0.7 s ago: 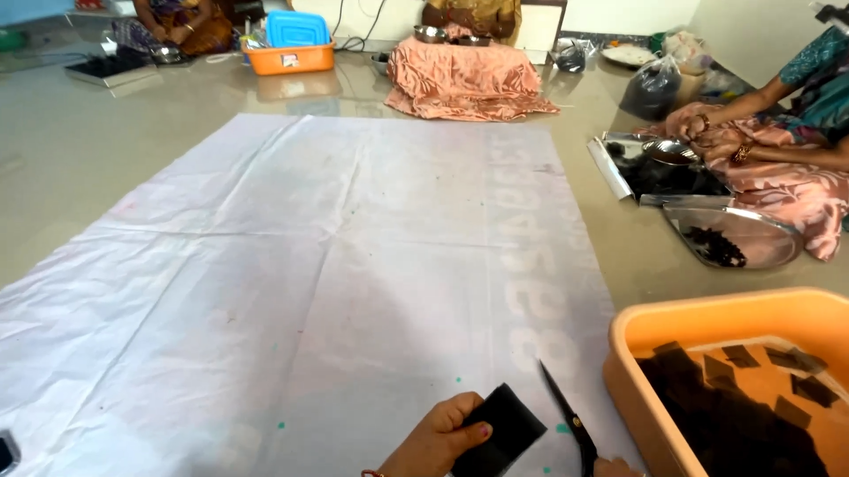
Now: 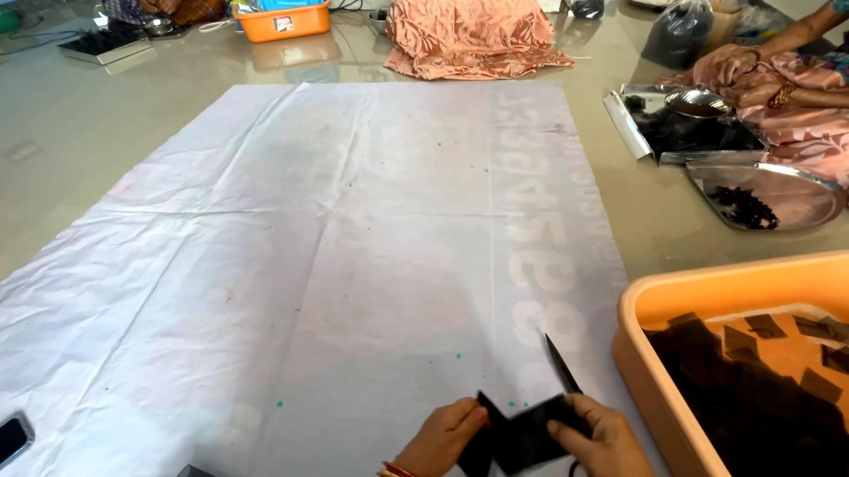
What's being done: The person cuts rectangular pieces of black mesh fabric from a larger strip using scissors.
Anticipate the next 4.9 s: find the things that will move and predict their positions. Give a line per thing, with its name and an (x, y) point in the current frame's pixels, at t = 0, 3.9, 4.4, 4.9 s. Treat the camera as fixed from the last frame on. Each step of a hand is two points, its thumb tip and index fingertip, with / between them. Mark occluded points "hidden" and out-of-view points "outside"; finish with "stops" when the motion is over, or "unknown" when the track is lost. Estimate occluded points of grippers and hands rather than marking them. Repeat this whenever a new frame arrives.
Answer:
black metal scissors: (572, 388) hidden (580, 452) (570, 389)
folded black mesh strip: (511, 435) (438, 454) stops
left hand: (481, 414)/(483, 425) (521, 402)/(527, 413) (507, 404)/(514, 408) (528, 402)/(534, 409)

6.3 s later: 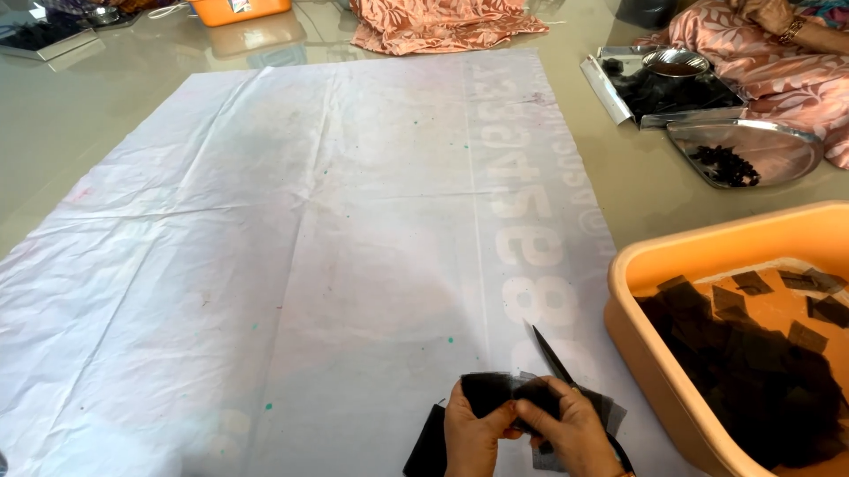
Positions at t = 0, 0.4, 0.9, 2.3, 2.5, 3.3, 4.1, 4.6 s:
black metal scissors: (561, 371) (561, 371) (561, 371) (561, 371) (561, 371) (574, 418) (464, 468) (464, 468)
stack of black mesh rectangles: (501, 395) (506, 396) (505, 396) (524, 401) (532, 403) hidden hidden hidden
loose bunch of black mesh pieces: (597, 417) (597, 417) (597, 417) (597, 417) (597, 417) (597, 417) (587, 422) (547, 452)
left hand: (512, 398)/(498, 383) (514, 400)/(500, 385) (505, 396)/(496, 385) (525, 406)/(505, 396) (529, 418)/(515, 392) (521, 455)/(504, 442) (505, 445)/(482, 441) (510, 450)/(484, 448)
right hand: (523, 400)/(517, 395) (526, 401)/(525, 395) (553, 398)/(552, 396) (532, 405)/(530, 401) (535, 402)/(535, 400) (589, 427)/(607, 412) (541, 413)/(551, 412) (550, 456)/(555, 421)

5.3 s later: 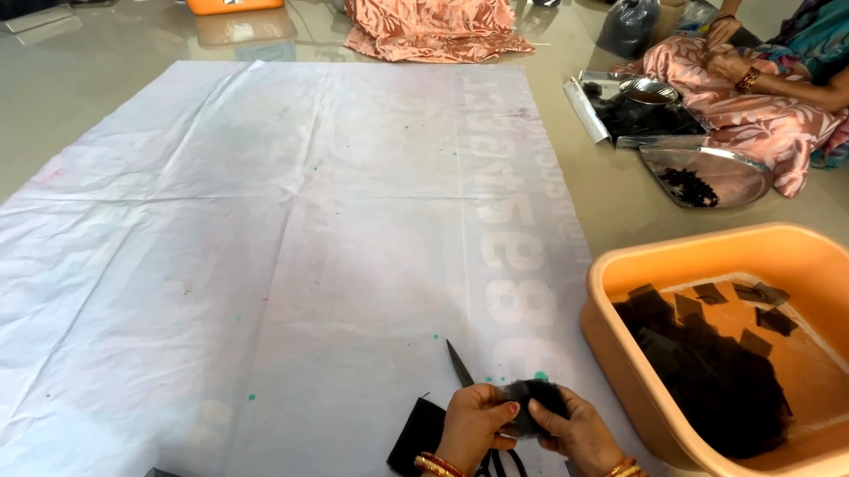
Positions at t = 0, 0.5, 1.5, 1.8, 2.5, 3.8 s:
stack of black mesh rectangles: (523, 404) (512, 381) (486, 372) (485, 373) (484, 375) (508, 390)
left hand: (517, 399)/(515, 404) (509, 389)/(510, 385) (503, 380)/(492, 363) (490, 370)/(490, 361) (487, 362)/(496, 370) (506, 377)/(511, 377)
right hand: (532, 398)/(530, 400) (535, 385)/(539, 388) (561, 375)/(554, 367) (552, 381)/(544, 378) (576, 364)/(576, 388) (523, 388)/(523, 392)

